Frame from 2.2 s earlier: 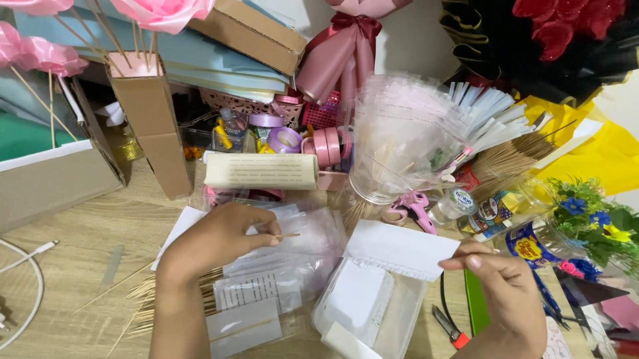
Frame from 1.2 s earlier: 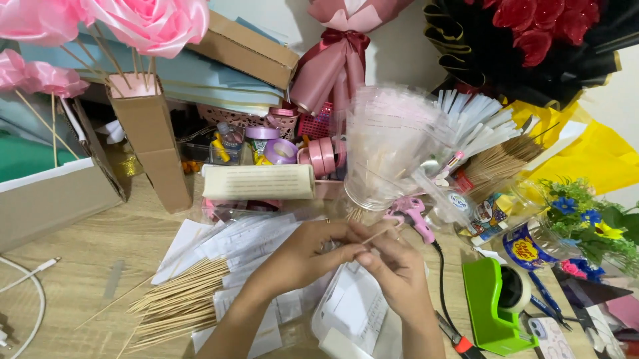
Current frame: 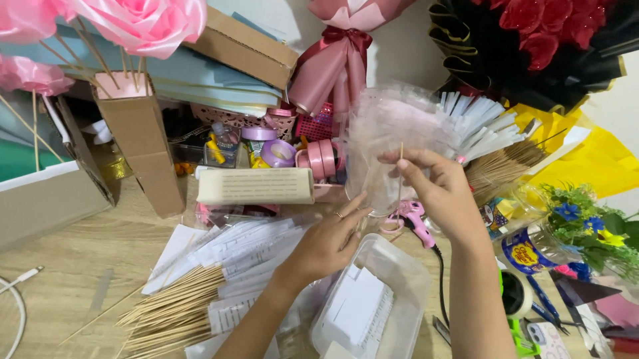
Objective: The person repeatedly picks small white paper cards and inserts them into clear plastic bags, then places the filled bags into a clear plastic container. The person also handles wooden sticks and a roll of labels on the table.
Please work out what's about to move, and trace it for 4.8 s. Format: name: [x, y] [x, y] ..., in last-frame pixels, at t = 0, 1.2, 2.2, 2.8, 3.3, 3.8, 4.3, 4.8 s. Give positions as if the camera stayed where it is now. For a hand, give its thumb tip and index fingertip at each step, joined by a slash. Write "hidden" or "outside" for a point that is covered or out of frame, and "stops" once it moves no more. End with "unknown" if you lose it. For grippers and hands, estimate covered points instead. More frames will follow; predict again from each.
clear plastic bag with wooden stick: [401, 165] [394, 156] [377, 183] hidden hidden hidden hidden hidden
white paper card: hidden hidden hidden hidden [288, 240] [323, 271] [331, 255] [333, 260]
clear plastic bag with wooden stick: hidden hidden hidden hidden [292, 238] [335, 268] [344, 251] [343, 258]
left hand: [357, 236]/[373, 212] [355, 204]/[346, 158] [194, 184]/[180, 139] [230, 193]/[244, 166] [295, 249]/[288, 211] [317, 273]/[311, 268] [330, 261]/[312, 257] [326, 264]/[306, 263]
right hand: [396, 161]/[384, 152] [370, 178]/[370, 175] [372, 201]/[384, 209] [303, 235]/[291, 227] [313, 223]/[311, 220] [376, 277]/[372, 258] [376, 253]/[368, 247] [376, 253]/[367, 247]

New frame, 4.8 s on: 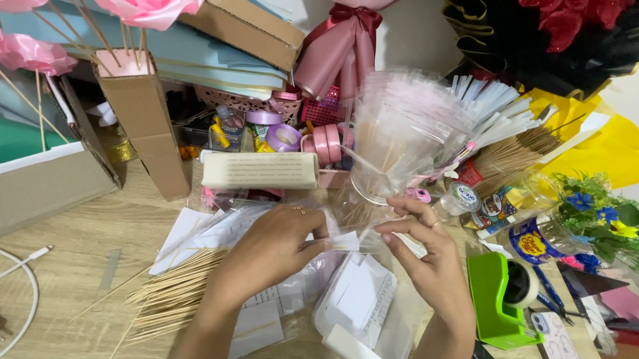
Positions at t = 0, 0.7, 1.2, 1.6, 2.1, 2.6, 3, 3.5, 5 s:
white paper card: [339, 242] [348, 244] [407, 268] [371, 293] stops
clear plastic bag with wooden stick: [349, 240] [333, 248] [255, 207] [317, 204] [447, 251] [364, 187] [448, 97] [510, 95] hidden
left hand: [333, 246]/[313, 245] [327, 248]/[311, 256] [261, 207]/[262, 208] [314, 214]/[316, 212] [348, 216]/[347, 202] [344, 211]/[346, 207] [359, 199]/[365, 191] [360, 199]/[365, 195] [296, 198]/[306, 182]
right hand: [384, 236]/[374, 230] [383, 238]/[380, 233] [447, 251]/[440, 241] [387, 251]/[381, 237] [461, 245]/[464, 239] [362, 207]/[361, 203] [437, 119]/[437, 118] [476, 118]/[481, 116] unknown

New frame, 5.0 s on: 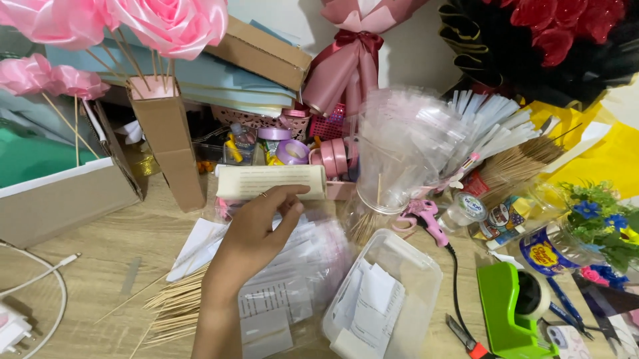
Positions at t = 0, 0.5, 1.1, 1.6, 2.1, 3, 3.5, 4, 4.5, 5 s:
white paper card: hidden hidden hidden hidden [301, 228] [328, 241] [341, 274] [341, 256] [339, 260] [349, 255]
clear plastic bag with wooden stick: hidden hidden hidden hidden [305, 228] [338, 237] [357, 259] [352, 255] [344, 258] [331, 256]
left hand: [297, 209]/[307, 194] [300, 209]/[306, 199] [301, 256]/[290, 242] [282, 243]/[290, 248] [289, 234]/[298, 241] [319, 230]/[325, 225] [350, 258]/[355, 245] [337, 260]/[321, 258] [333, 258]/[318, 262] [325, 266]/[317, 265]

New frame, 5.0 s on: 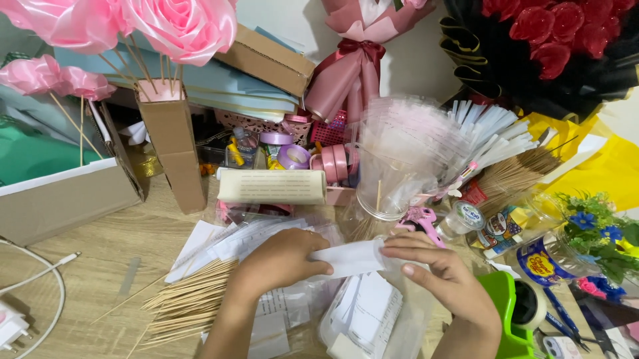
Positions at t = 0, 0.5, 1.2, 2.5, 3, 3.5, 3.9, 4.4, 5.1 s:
white paper card: [351, 258] [404, 275] [378, 311] [374, 309] stops
clear plastic bag with wooden stick: [334, 258] [281, 215] [322, 219] [493, 223] [468, 166] [488, 180] [484, 198] [392, 180] [394, 179]
left hand: [329, 269]/[320, 267] [280, 224]/[274, 234] [328, 239]/[308, 241] [380, 243]/[381, 214] [376, 241]/[378, 209] [374, 241]/[373, 216] [372, 240]/[375, 219] stops
right hand: [402, 267]/[382, 253] [466, 262]/[444, 263] [403, 272]/[387, 275] [487, 234]/[492, 226] [431, 184]/[435, 182] [436, 197]/[437, 197] [431, 199]/[427, 199] [377, 212]/[378, 209] [381, 209]/[378, 206]

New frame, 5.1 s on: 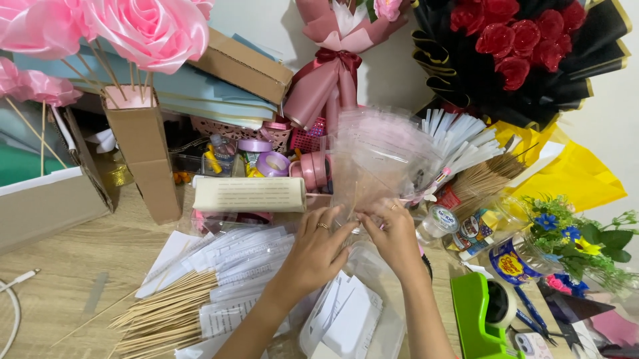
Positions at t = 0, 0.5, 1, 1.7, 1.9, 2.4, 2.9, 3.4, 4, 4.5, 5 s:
clear plastic bag with wooden stick: [371, 184] [383, 173] hidden hidden hidden hidden hidden hidden hidden hidden hidden
white paper card: hidden hidden hidden [286, 238] [294, 233] [348, 273] [341, 260] [336, 263] [330, 261] [334, 260] [388, 257]
clear plastic bag with wooden stick: hidden hidden hidden [291, 238] [303, 227] [370, 270] [369, 261] [363, 262] [347, 263] [332, 261] [278, 239]
left hand: [347, 247]/[355, 225] [331, 237]/[331, 223] [282, 262]/[277, 253] [284, 235]/[281, 246] [290, 208]/[293, 212] [345, 253]/[347, 249] [340, 260]/[317, 262] [331, 257]/[321, 257] [335, 262]/[322, 259] [324, 271]/[317, 259] [265, 250]/[259, 252]
right hand: [359, 215]/[357, 212] [368, 220]/[374, 196] [472, 239]/[476, 223] [473, 241]/[470, 227] [449, 239]/[444, 227] [365, 260]/[368, 243] [372, 248]/[375, 247] [376, 252]/[373, 251] [351, 282]/[342, 268] [363, 278]/[348, 260] [446, 256]/[428, 257]

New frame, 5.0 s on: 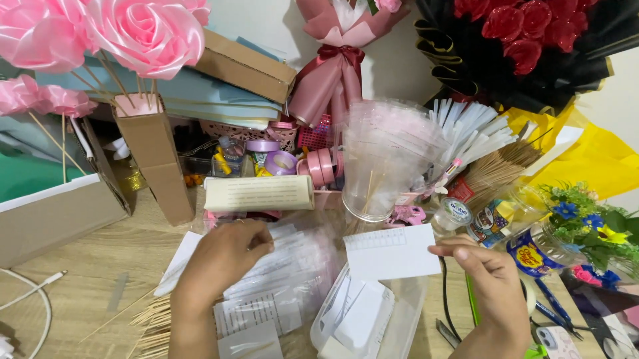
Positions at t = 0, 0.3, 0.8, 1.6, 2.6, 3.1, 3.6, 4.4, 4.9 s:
white paper card: [391, 252] [375, 308] [355, 313] stops
clear plastic bag with wooden stick: [280, 237] [296, 223] [372, 281] [474, 211] [356, 179] stops
white paper card: hidden hidden hidden hidden hidden [301, 232] [327, 235] [365, 254] [342, 250]
clear plastic bag with wooden stick: hidden hidden hidden hidden hidden [305, 230] [335, 230] [377, 254] [359, 250]
left hand: [270, 248]/[266, 251] [283, 239]/[279, 245] [377, 287]/[365, 281] [282, 226]/[287, 214] [294, 274]/[290, 259] [295, 243]/[291, 245] [329, 225]/[326, 219] [355, 255]/[343, 252] [333, 258]/[322, 248]
right hand: [453, 249]/[436, 251] [399, 270]/[392, 285] [360, 308]/[353, 288] [485, 214]/[481, 208] [414, 214]/[416, 200] [450, 234]/[443, 225] [385, 266]/[390, 219] [405, 256]/[404, 252] [393, 258]/[391, 257]

